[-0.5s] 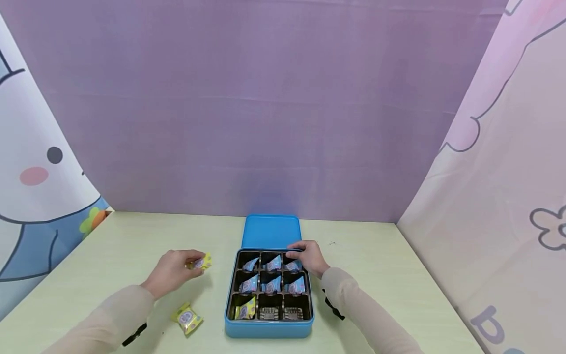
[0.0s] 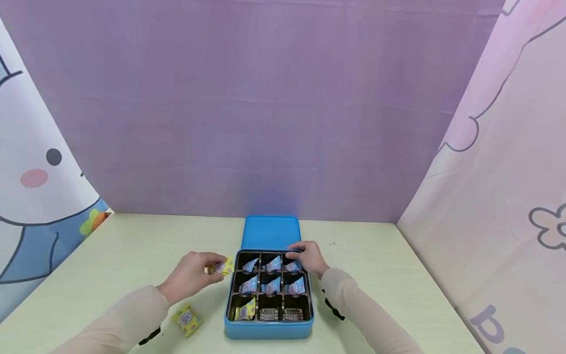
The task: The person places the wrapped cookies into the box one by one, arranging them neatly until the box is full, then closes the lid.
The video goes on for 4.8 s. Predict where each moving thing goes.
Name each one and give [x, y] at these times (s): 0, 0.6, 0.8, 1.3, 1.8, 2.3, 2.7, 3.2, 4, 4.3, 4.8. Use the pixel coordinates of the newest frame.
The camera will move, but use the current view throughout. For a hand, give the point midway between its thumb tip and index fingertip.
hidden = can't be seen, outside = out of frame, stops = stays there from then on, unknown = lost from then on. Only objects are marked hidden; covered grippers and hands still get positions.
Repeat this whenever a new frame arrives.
yellow wrapped cookie: [222, 266] [235, 270] [238, 272] [246, 275] [255, 279] [263, 284] [268, 288] [273, 293] [275, 302] [274, 303] [274, 309]
left hand: [223, 270] [236, 272] [241, 273] [249, 276] [257, 279] [266, 285] [270, 290] [276, 296] [277, 304] stops

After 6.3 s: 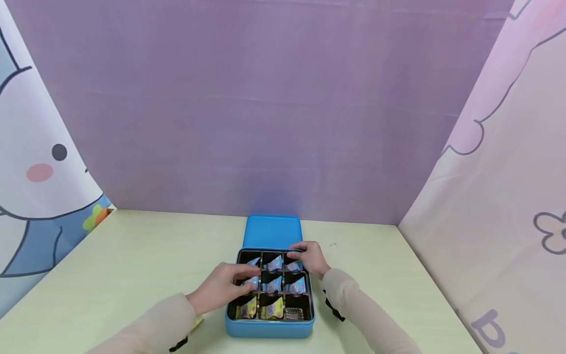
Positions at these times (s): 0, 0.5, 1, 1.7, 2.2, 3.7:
yellow wrapped cookie: [196, 322] [196, 322] [196, 322] [190, 312] [192, 308] [196, 298]
left hand: [257, 278] [225, 283] [201, 307] [196, 307] [198, 302] [198, 300]

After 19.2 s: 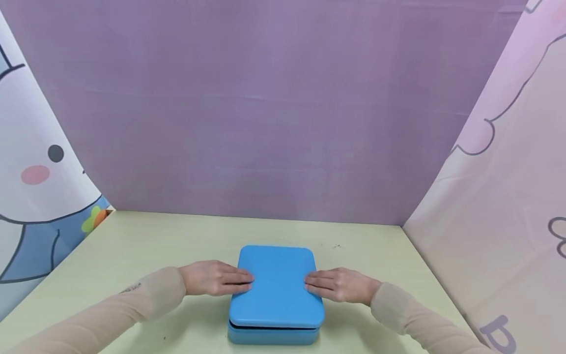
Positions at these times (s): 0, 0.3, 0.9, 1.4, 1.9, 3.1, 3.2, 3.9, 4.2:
left hand: [243, 286] [242, 289] [241, 291] [241, 292] [239, 294] [247, 248] stops
right hand: [312, 287] [311, 289] [310, 290] [310, 291] [308, 292] [301, 253] stops

